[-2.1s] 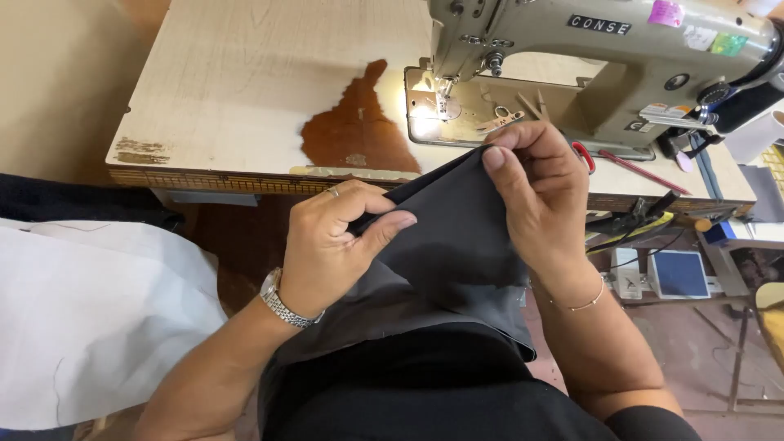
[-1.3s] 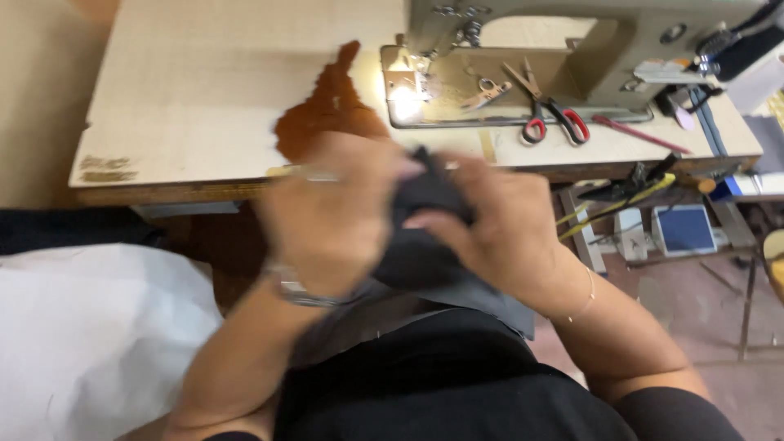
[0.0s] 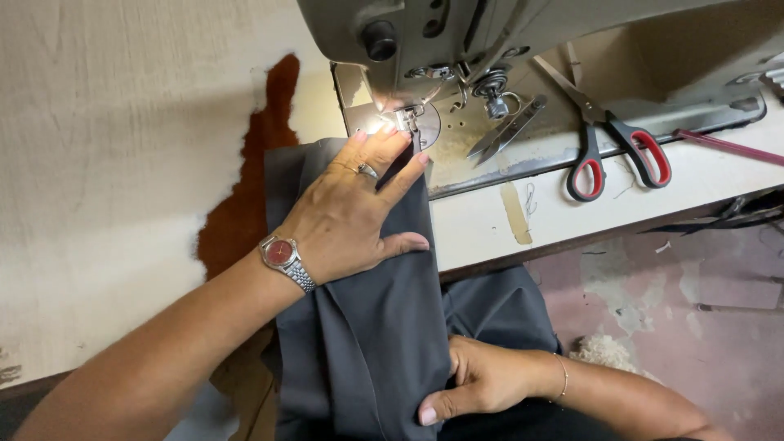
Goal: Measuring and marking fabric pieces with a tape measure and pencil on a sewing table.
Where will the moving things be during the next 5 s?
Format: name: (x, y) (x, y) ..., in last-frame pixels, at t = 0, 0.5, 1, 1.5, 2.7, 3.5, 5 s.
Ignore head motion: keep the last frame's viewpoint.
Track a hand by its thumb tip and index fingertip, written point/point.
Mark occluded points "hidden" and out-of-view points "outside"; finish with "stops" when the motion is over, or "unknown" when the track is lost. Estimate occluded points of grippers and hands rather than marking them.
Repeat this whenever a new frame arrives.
dark gray fabric piece: (365, 300) (362, 293) (371, 265) (359, 250) (359, 250) (359, 250) (327, 306)
yellow tape measure: (708, 214) (708, 214) (708, 214) (708, 214) (622, 374) (455, 325) (430, 246)
left hand: (426, 246)/(426, 155) (424, 236)/(426, 146) (412, 291)/(431, 203) (420, 290)/(438, 201) outside (424, 355)/(385, 344) (400, 233)/(411, 169)
right hand: (421, 417)/(436, 418) (440, 382)/(451, 379) (699, 215)/(703, 226) (621, 268)/(651, 260) outside/(781, 358) (508, 374)/(490, 331) (417, 254)/(400, 196)

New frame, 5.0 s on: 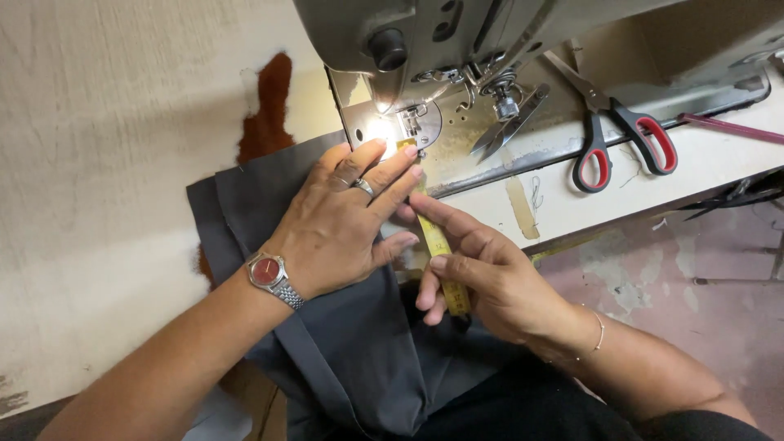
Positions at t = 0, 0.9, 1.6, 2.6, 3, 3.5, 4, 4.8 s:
yellow tape measure: (437, 245) (441, 226) (443, 245) (446, 248) (448, 250) (505, 252) (444, 263) (439, 259)
red pencil: (735, 129) (735, 129) (735, 129) (735, 129) (735, 129) (734, 130) (688, 144) (588, 173)
left hand: (409, 237)/(419, 172) (416, 232)/(415, 159) (414, 236)/(412, 157) (424, 225)/(414, 160) (438, 221)/(412, 161) (438, 225)/(416, 161) (447, 234)/(414, 166) (445, 233)/(412, 163)
right hand: (432, 261)/(409, 200) (438, 253)/(416, 188) (489, 346)/(448, 279) (486, 345)/(449, 278) (494, 355)/(457, 283) (765, 150)/(767, 133) (751, 205)/(761, 194) (458, 193)/(470, 189)

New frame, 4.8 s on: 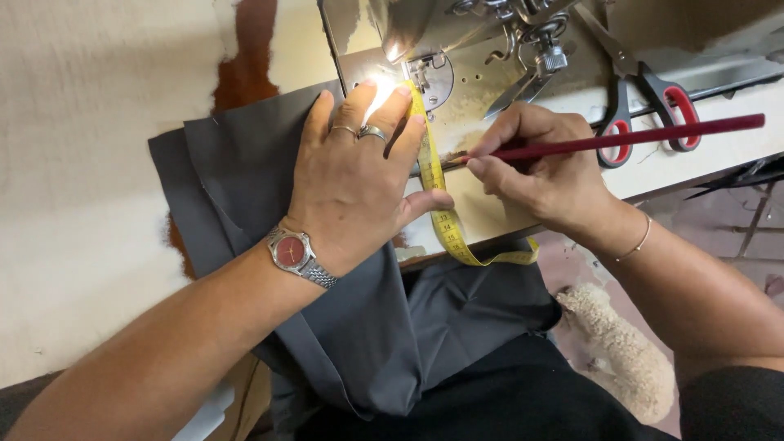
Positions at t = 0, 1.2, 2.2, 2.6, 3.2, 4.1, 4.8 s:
red pencil: (612, 140) (594, 146) (656, 55) (674, 30) (654, 45) stops
metal thread snips: (521, 89) (521, 89) (521, 89) (521, 89) (490, 143) (477, 159) (475, 158)
left hand: (448, 201)/(417, 120) (448, 201)/(417, 122) (447, 203)/(428, 148) (437, 204)/(420, 162) (430, 210)/(408, 172) (432, 213)/(409, 159) (431, 211)/(408, 167)
right hand: (468, 157)/(482, 152) (457, 158)/(476, 156) (671, 112)/(666, 117) (711, 53)/(700, 19) (511, 122)/(482, 119) (481, 162)/(445, 155) (497, 157)/(443, 154)

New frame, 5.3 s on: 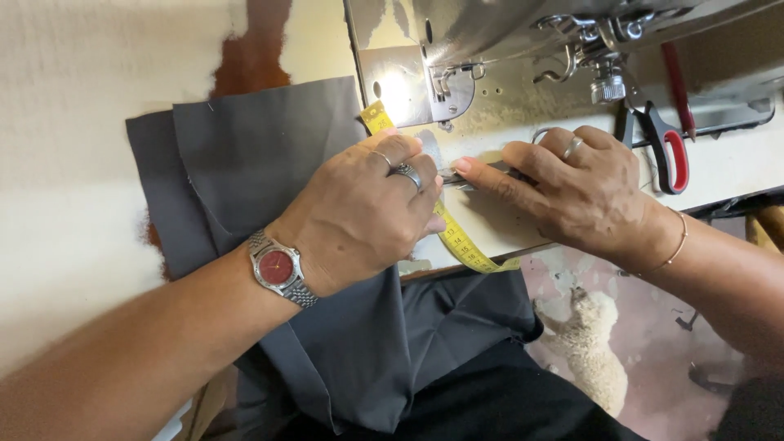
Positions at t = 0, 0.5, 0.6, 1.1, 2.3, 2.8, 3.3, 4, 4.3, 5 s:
dark gray fabric piece: (328, 306) (328, 306) (328, 306) (328, 306) (328, 306) (317, 309) (368, 295) (365, 286) (368, 288) (362, 280)
yellow tape measure: (457, 239) (456, 238) (457, 241) (457, 239) (462, 246) (562, 295) hidden hidden hidden hidden
red pencil: (679, 89) (679, 89) (679, 89) (679, 89) (679, 89) (679, 89) (679, 89) (735, 54) outside (630, 168)
metal thread snips: (492, 170) (493, 168) (499, 169) (489, 169) (624, 38) (655, 49) stops
left hand: (444, 217)/(429, 170) (441, 221)/(424, 168) (445, 219)/(427, 169) (446, 222)/(426, 166) (441, 218)/(420, 188) (375, 257)/(366, 138) (437, 249)/(454, 132) (440, 248)/(460, 128) (436, 248)/(455, 165) (434, 252)/(452, 176)
right hand: (495, 179)/(462, 162) (514, 169)/(465, 161) (512, 176)/(468, 162) (495, 180)/(462, 161) (646, 101)/(626, 76) (603, 287)/(587, 280) (615, 257)/(617, 255) (694, 109)/(730, 68) (664, 183)/(699, 176) (475, 165)/(501, 163)

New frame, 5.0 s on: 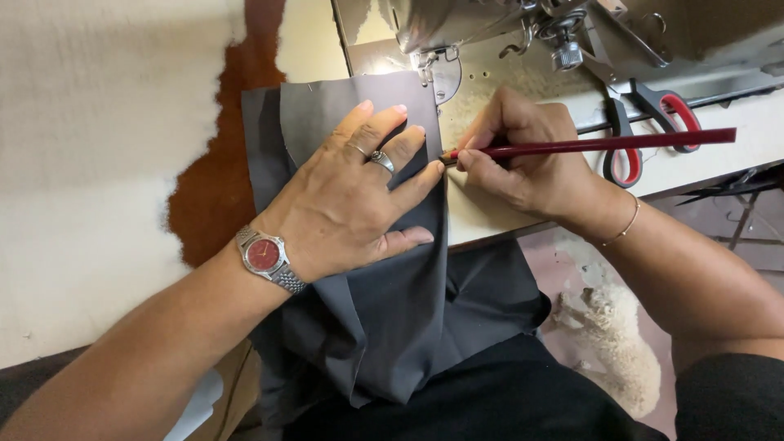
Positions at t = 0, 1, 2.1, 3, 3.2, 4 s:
red pencil: (590, 145) (683, 38) (699, 41) stops
pale purple tailor's chalk: hidden outside (778, 87) (416, 154) (414, 156) (457, 208)
right hand: (458, 154)/(482, 151) (674, 107)/(676, 91) (687, 109)/(701, 85) (442, 140)/(433, 133) (430, 148)/(427, 142) (447, 233)/(435, 216)

